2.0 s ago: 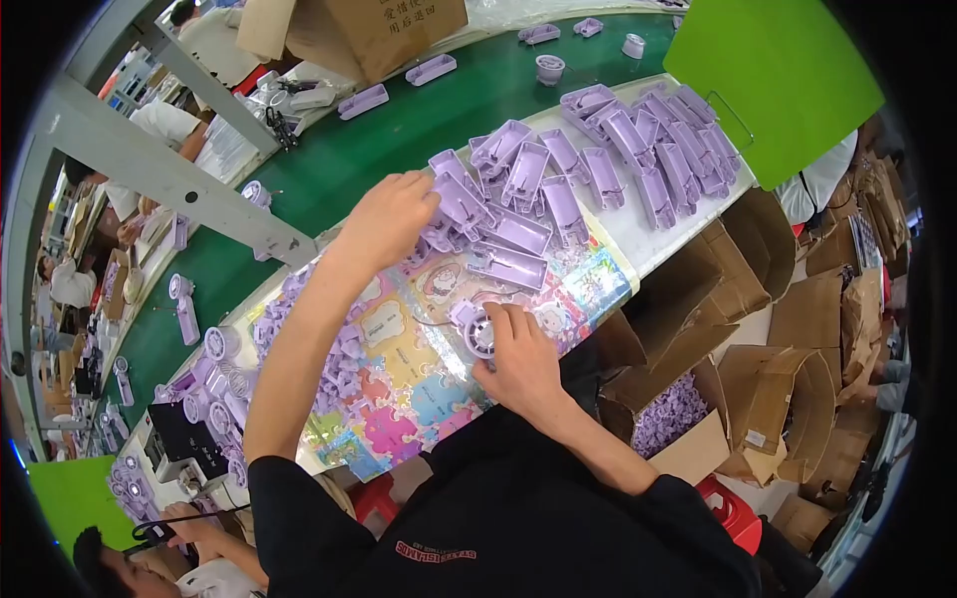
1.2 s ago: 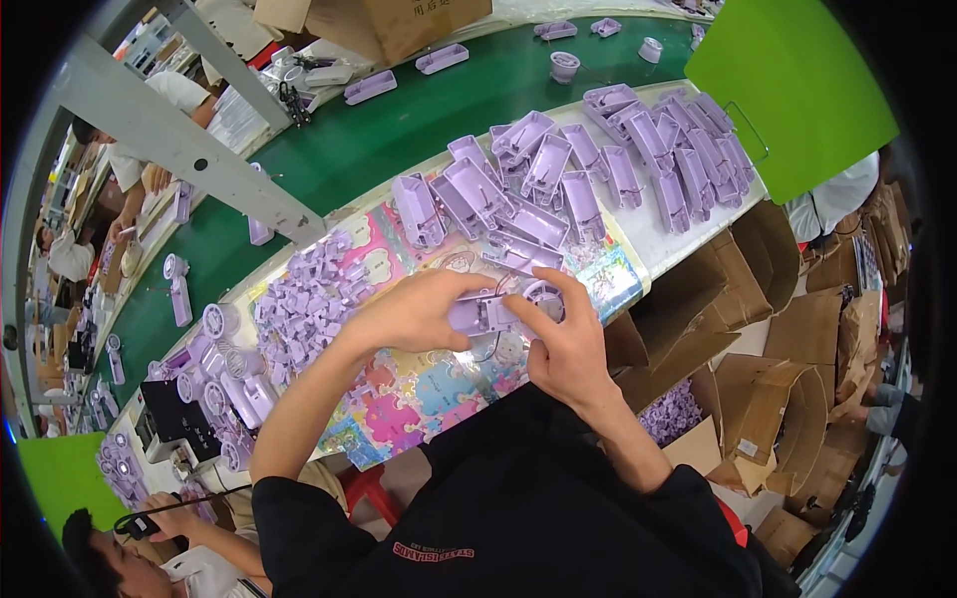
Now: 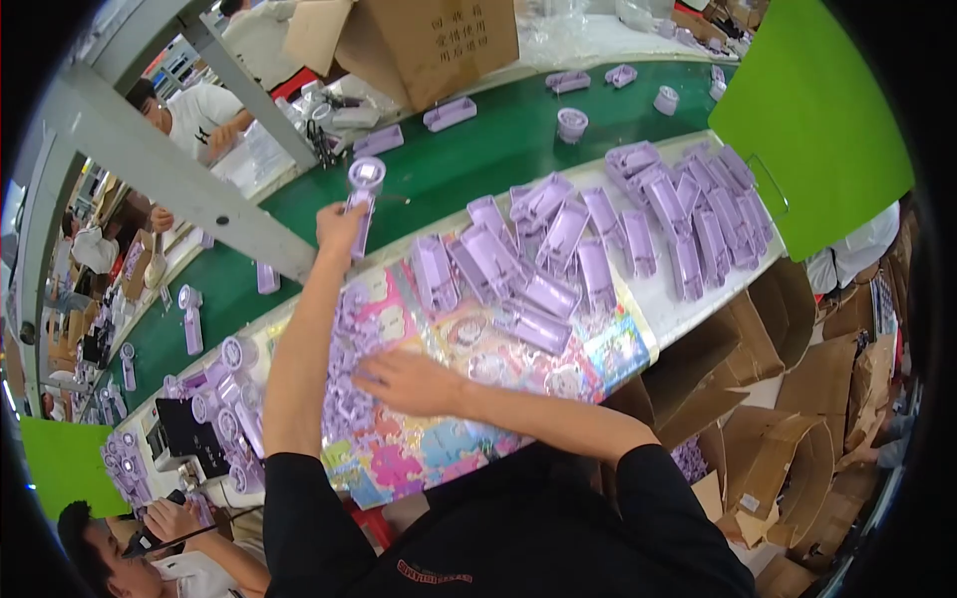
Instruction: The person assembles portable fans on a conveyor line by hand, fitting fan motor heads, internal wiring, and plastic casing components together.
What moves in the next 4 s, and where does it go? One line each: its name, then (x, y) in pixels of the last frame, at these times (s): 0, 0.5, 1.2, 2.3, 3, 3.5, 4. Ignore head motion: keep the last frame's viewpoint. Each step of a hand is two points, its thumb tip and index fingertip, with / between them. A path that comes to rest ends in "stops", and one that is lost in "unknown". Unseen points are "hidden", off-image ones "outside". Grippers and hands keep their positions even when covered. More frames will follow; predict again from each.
purple fan head: (366, 175) (341, 190) (307, 213) stops
purple handle casing: (359, 224) (280, 271) stops
purple fan head: (571, 124) (571, 124) (571, 124) (571, 124) (542, 137) (445, 236) (424, 450)
purple handle casing: (377, 142) (377, 142) (455, 128) (380, 275) hidden hidden (386, 291)
purple handle casing: (450, 114) (450, 114) (461, 105) (411, 257) hidden hidden (417, 289)
left hand: (363, 205)/(354, 208) (354, 174)/(343, 147) (438, 151)/(435, 143) (416, 280)/(399, 285) (543, 161)/(539, 126) (425, 297)/(408, 242) (449, 461)/(434, 428)
right hand: (383, 398)/(361, 378) (391, 405)/(372, 389) (391, 404)/(371, 387) (402, 388)/(386, 373) (387, 398)/(377, 387) (394, 377)/(377, 366) (432, 375)/(421, 354)

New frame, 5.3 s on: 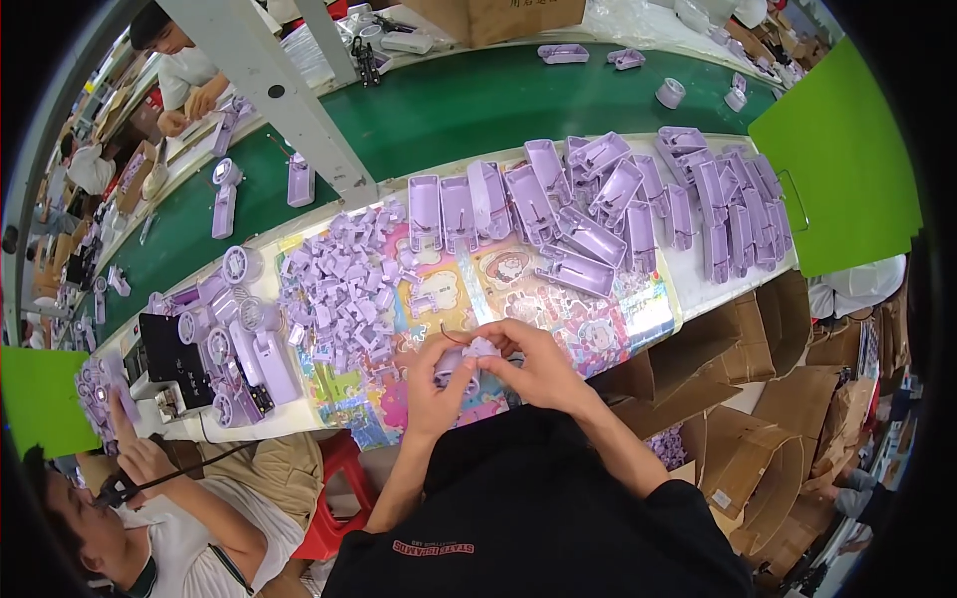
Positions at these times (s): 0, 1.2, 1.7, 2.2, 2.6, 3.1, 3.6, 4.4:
purple fan head: (455, 371) (519, 319) (599, 330) (572, 310) (564, 303) (529, 214) (398, 95) (331, 124)
purple handle casing: (489, 199) (492, 195) (472, 277) (487, 305) (485, 295) (454, 232) (384, 137) (312, 176)
purple handle casing: (564, 54) (564, 54) (564, 54) (564, 54) (564, 54) (564, 54) (564, 54) (473, 66)
small purple hinge piece: (481, 350) (506, 297) (564, 311) (521, 307) (517, 297) (486, 225) hidden hidden
left hand: (469, 359)/(465, 346) (462, 215)/(474, 204) (459, 308)/(482, 248) (487, 343)/(501, 282) (508, 329)/(504, 276) (484, 245)/(478, 217) (395, 118)/(381, 129) (479, 73)/(485, 46)
right hand: (479, 363)/(477, 334) (487, 348)/(508, 315) (580, 343)/(600, 296) (559, 338)/(538, 307) (553, 330)/(533, 299) (539, 284)/(559, 233) (414, 335)/(399, 322) (390, 368)/(372, 351)

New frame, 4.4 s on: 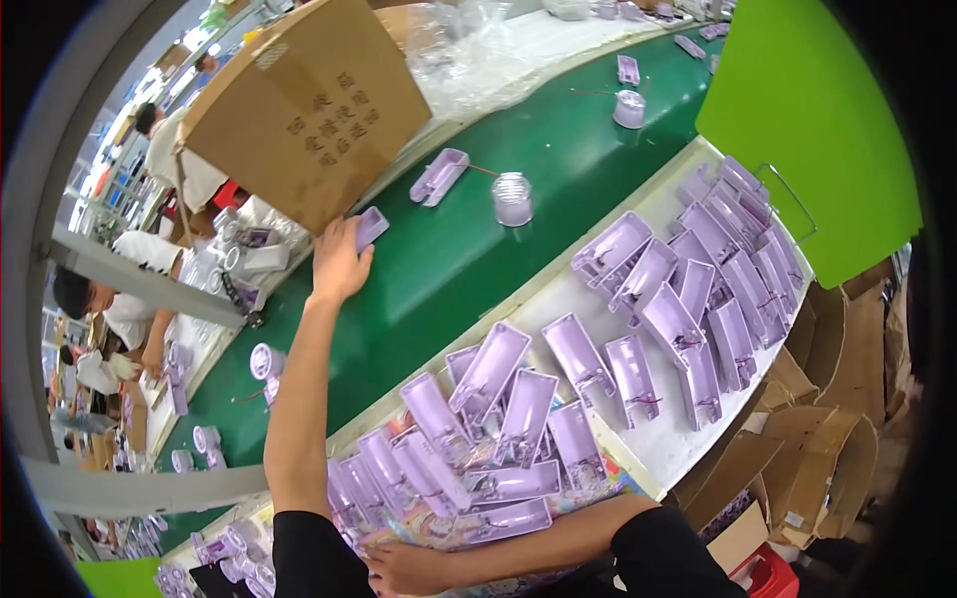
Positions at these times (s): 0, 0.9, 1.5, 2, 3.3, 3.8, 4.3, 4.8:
purple handle casing: (366, 229) (424, 241) (566, 321) (553, 327) hidden hidden hidden hidden
purple handle casing: (440, 176) (427, 236) (601, 331) (588, 376) hidden hidden hidden hidden
purple fan head: (511, 199) (511, 199) (511, 199) (492, 216) outside outside outside outside
small purple hinge piece: hidden hidden hidden hidden (454, 581) (461, 589) (475, 574) (470, 586)
left hand: (367, 250)/(356, 215) (452, 239)/(411, 213) (650, 378)/(629, 324) (497, 236)/(489, 208) (389, 571)/(419, 575) (406, 581)/(433, 580) (470, 580)/(469, 568) (459, 588)/(460, 586)
right hand: (389, 585)/(372, 574) (386, 583)/(370, 569) (388, 581)/(378, 570) (373, 578)/(360, 563) (470, 589)/(453, 583) (467, 592)/(462, 575) (477, 582)/(470, 566) (470, 595)/(467, 579)

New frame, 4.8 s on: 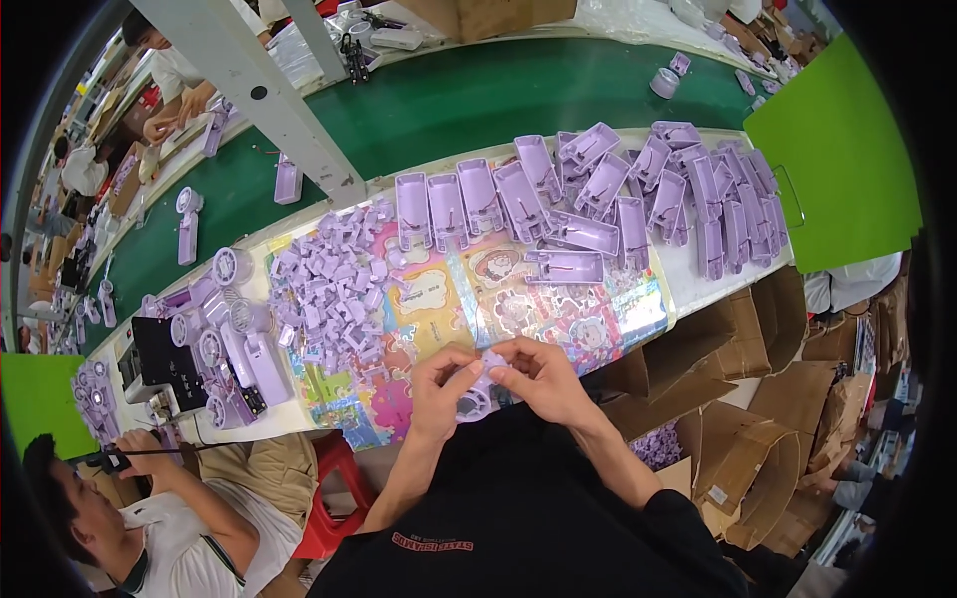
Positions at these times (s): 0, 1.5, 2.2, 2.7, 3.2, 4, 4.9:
purple handle casing: (413, 209) (460, 336) (460, 315) (401, 148) (400, 130) (341, 140) (341, 140)
purple fan head: (474, 396) (554, 328) (533, 319) (429, 81) (391, 88) (334, 110) (334, 110)
small purple hinge piece: (490, 363) (492, 328) (484, 304) (414, 114) hidden hidden hidden
left hand: (479, 365)/(479, 363) (456, 362)/(477, 295) (486, 332)/(484, 299) (420, 123)/(416, 125) (389, 113)/(377, 119) (390, 365)/(353, 342) (397, 335)/(360, 305)
right hand: (490, 373)/(487, 357) (540, 346)/(509, 322) (525, 331)/(495, 309) (488, 313)/(490, 301) (489, 317)/(491, 307) (495, 316)/(493, 307) (496, 312)/(495, 304)

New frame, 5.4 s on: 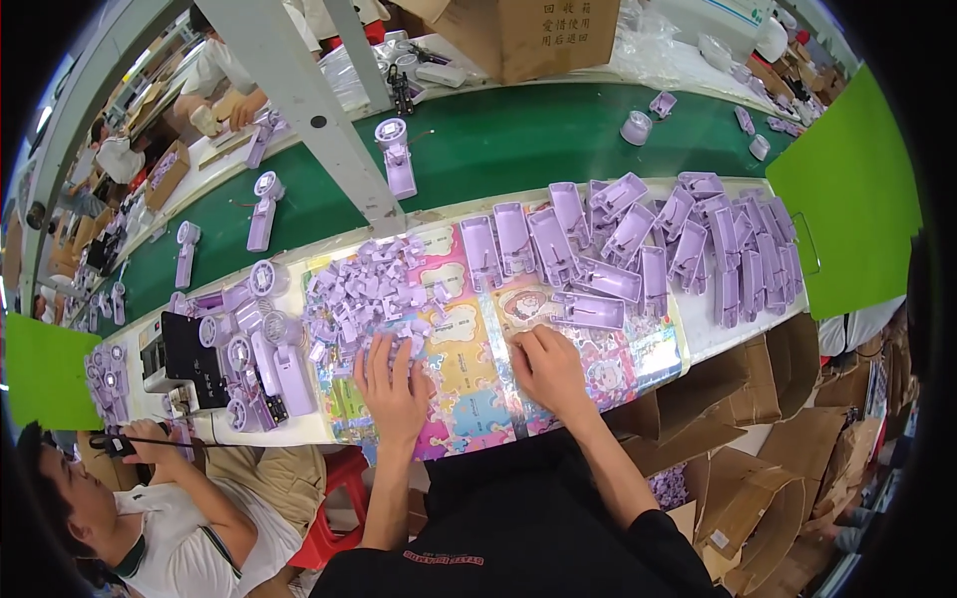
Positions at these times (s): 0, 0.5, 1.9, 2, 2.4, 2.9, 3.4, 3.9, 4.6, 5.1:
small purple hinge piece: hidden hidden hidden hidden hidden hidden hidden hidden (435, 322) (507, 357)
left hand: (414, 365)/(404, 343) (418, 350)/(412, 332) (428, 350)/(420, 332) (425, 350)/(419, 332) (421, 348)/(413, 330) (415, 344)/(398, 327) (415, 347)/(398, 329) (416, 353)/(402, 339) (426, 352)/(422, 338) (426, 351)/(408, 325)
right hand: (519, 350)/(519, 344) (519, 351)/(520, 343) (525, 347)/(529, 343) (525, 348)/(529, 344) (525, 346)/(527, 342) (515, 352)/(516, 345) (435, 345)/(418, 320) (434, 353)/(435, 337) (447, 338)/(447, 329) (518, 365)/(519, 355)

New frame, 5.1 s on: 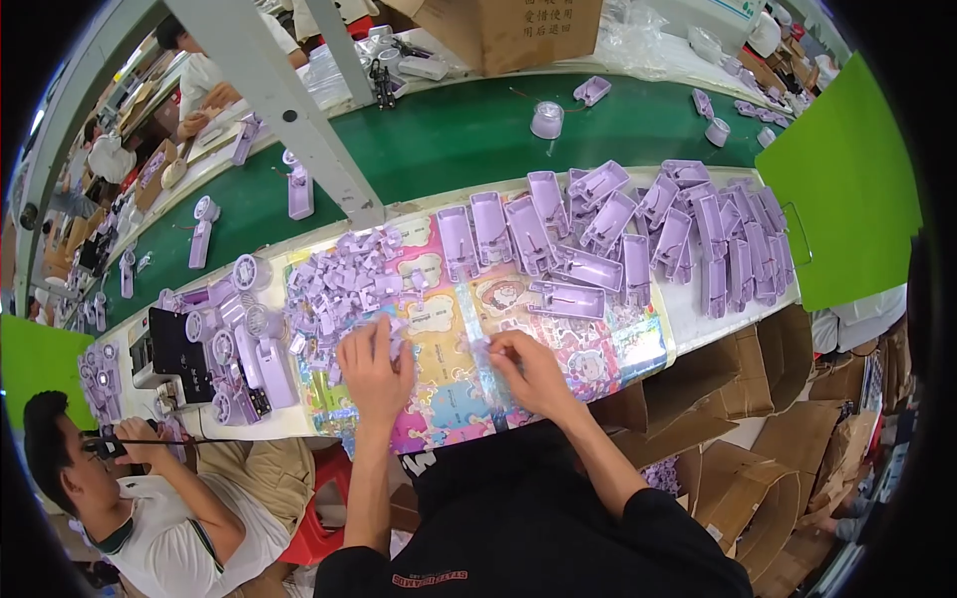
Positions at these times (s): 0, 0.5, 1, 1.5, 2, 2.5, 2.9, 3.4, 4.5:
purple fan head: (547, 120) (547, 120) (525, 123) (489, 348) (451, 357) (470, 367) (476, 380) (478, 395) (529, 357)
small purple hinge piece: (483, 348) (580, 324) (655, 303) (681, 307) (519, 343) (505, 346) (499, 351) (499, 366) hidden
left hand: (403, 344)/(383, 319) (498, 178)/(505, 151) (525, 132)/(531, 114) (484, 355)/(475, 298) (454, 351)/(459, 325) (475, 362)/(476, 335) (477, 358)/(482, 341) (485, 365)/(482, 361) (426, 248)/(445, 232)
right hand: (495, 356)/(496, 346) (665, 309)/(665, 305) (655, 308)/(660, 302) (679, 312)/(686, 306) (542, 349)/(529, 331) (510, 352)/(498, 329) (502, 357)/(501, 330) (499, 377)/(497, 359) (511, 343)/(527, 324)

